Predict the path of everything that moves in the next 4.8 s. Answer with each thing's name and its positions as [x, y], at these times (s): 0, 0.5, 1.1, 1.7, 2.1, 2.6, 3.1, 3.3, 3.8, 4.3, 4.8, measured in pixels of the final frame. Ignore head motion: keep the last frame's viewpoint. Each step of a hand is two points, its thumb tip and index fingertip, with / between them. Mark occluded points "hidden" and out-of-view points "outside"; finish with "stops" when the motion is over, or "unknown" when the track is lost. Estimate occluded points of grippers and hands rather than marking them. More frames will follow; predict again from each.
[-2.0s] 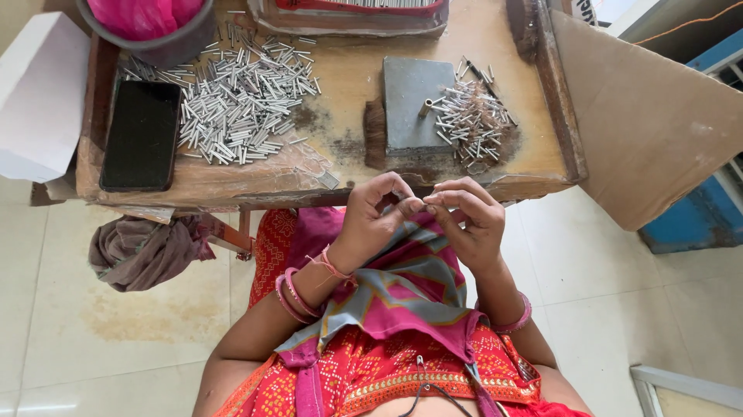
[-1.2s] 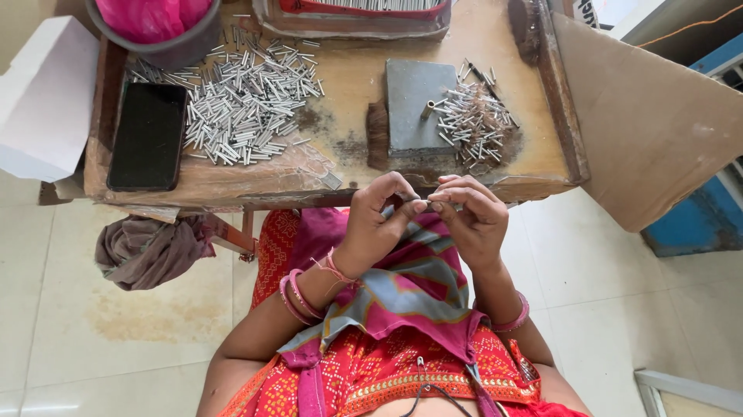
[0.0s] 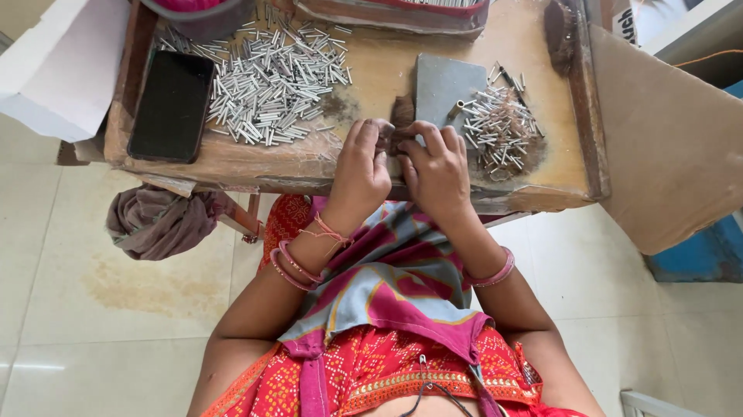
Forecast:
small silver metal ferrule: hidden hidden hidden hidden hidden hidden hidden [447, 187] [452, 206] [446, 208] [442, 207]
small tuft of brown bristles: hidden hidden [409, 186] [430, 188] [438, 191] [445, 184] [432, 183] [445, 186] [442, 213] [456, 216] [451, 211]
left hand: [379, 152]/[387, 125] [394, 146]/[392, 137] [395, 153]/[399, 143] [421, 198]/[435, 183] [432, 190]/[430, 189] [337, 146]/[342, 133] [418, 178]/[427, 168] [441, 191]/[448, 180] [440, 213]/[451, 201] [440, 212]/[432, 206] [439, 213]/[430, 209]
right hand: [404, 159]/[404, 147] [407, 146]/[409, 137] [415, 193]/[414, 182] [433, 195]/[431, 189] [439, 202]/[446, 186] [449, 182]/[450, 177] [447, 183]/[445, 180] [460, 188]/[452, 188] [452, 214]/[445, 201] [468, 212]/[468, 206] [460, 213]/[459, 207]

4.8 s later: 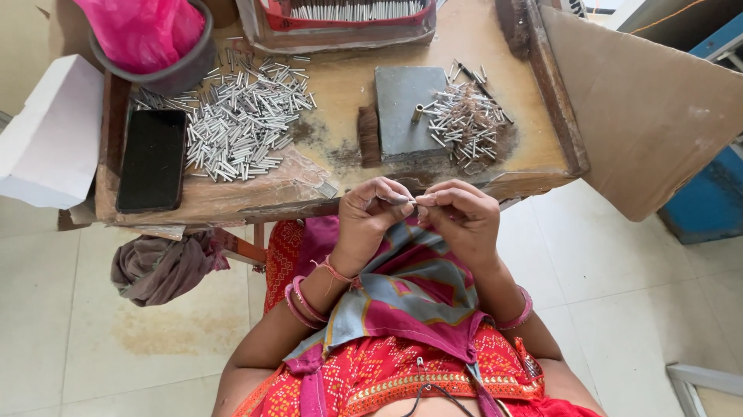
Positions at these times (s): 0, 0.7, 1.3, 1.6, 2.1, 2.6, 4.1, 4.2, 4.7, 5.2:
small silver metal ferrule: [410, 202] [419, 203] [395, 203] [385, 203] [338, 187] [377, 195] [398, 215] [400, 214] [421, 323] hidden
small tuft of brown bristles: [419, 204] [426, 203] [402, 203] [393, 201] [352, 180] [384, 193] hidden hidden hidden hidden
left hand: [410, 208]/[399, 205] [415, 205]/[410, 203] [396, 205]/[386, 203] [386, 206]/[378, 206] [348, 186]/[337, 188] [370, 193]/[367, 196] [397, 214]/[387, 215] [398, 214]/[388, 214] [407, 313]/[405, 304] [377, 166]/[362, 116]
right hand: [427, 205]/[425, 199] [433, 206]/[430, 191] [406, 201]/[407, 192] [397, 203]/[393, 191] [381, 173]/[377, 161] [386, 196]/[389, 186] [404, 215]/[408, 210] [405, 214]/[409, 208] [431, 310]/[430, 300] [445, 133]/[444, 129]

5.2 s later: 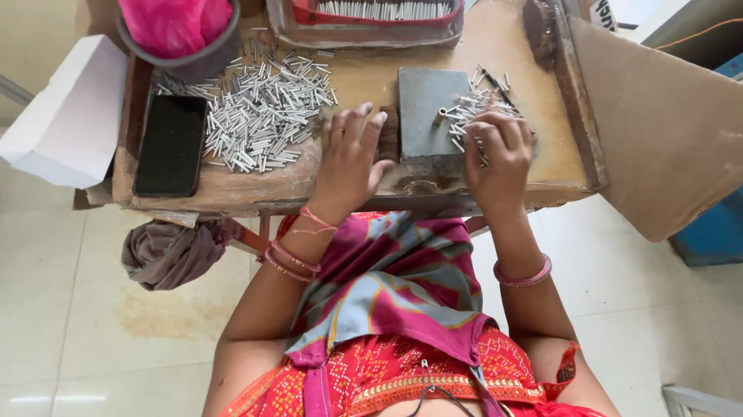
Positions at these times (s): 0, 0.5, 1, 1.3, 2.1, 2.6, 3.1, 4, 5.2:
small tuft of brown bristles: hidden hidden hidden [403, 163] [411, 189] [410, 195] [414, 191] [425, 186] [438, 213]
left hand: [392, 164]/[382, 113] [369, 137]/[381, 121] [383, 152]/[382, 138] [383, 158]/[382, 145] [387, 195]/[405, 175] [402, 195]/[400, 190] [345, 162]/[346, 150] [361, 156]/[360, 152] [429, 211]/[434, 205]
right hand: [464, 135]/[464, 131] [388, 163]/[386, 149] [394, 152]/[395, 142] [410, 166]/[412, 159] [415, 196]/[415, 188] [412, 220]/[411, 205] [421, 190]/[419, 186] [430, 185]/[432, 182] [447, 215]/[444, 205]

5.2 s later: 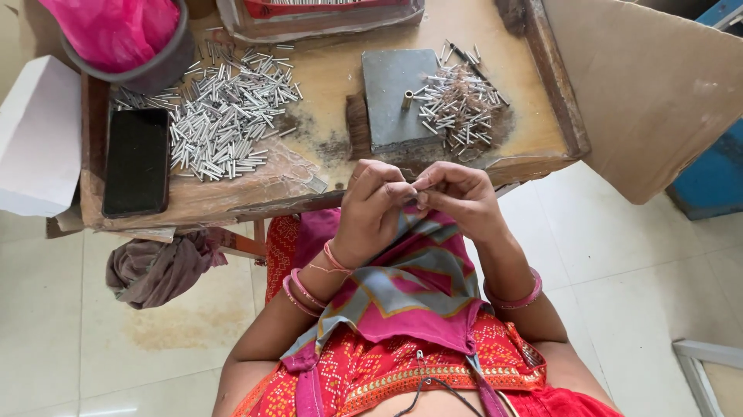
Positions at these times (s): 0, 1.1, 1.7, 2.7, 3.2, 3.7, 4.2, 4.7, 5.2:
right hand: [427, 196]/[423, 186] [426, 192]/[423, 187] [432, 199]/[430, 186] [431, 191]/[441, 170] [424, 195]/[428, 181] [428, 194]/[431, 189] stops

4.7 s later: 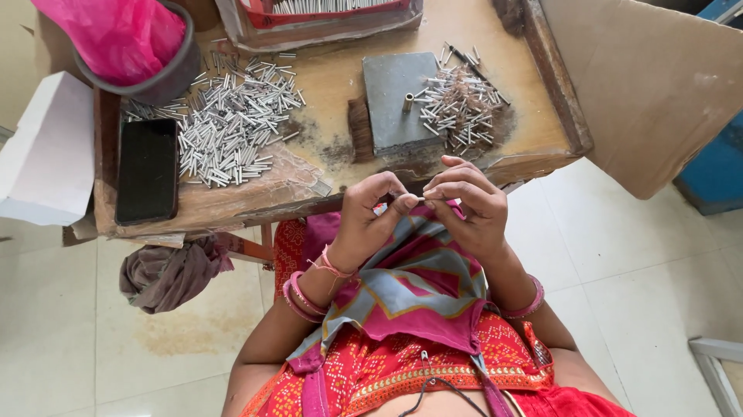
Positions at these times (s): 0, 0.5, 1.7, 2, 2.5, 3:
left hand: [415, 198]/[404, 202] [415, 201]/[403, 201] [370, 166]/[357, 118] [366, 126]/[358, 103] [349, 152]/[347, 135] [356, 154]/[350, 139]
right hand: [426, 200]/[433, 195] [426, 202]/[430, 197] [442, 117]/[442, 112] [383, 153]/[378, 142] [363, 154]/[361, 143] [383, 159]/[385, 154]

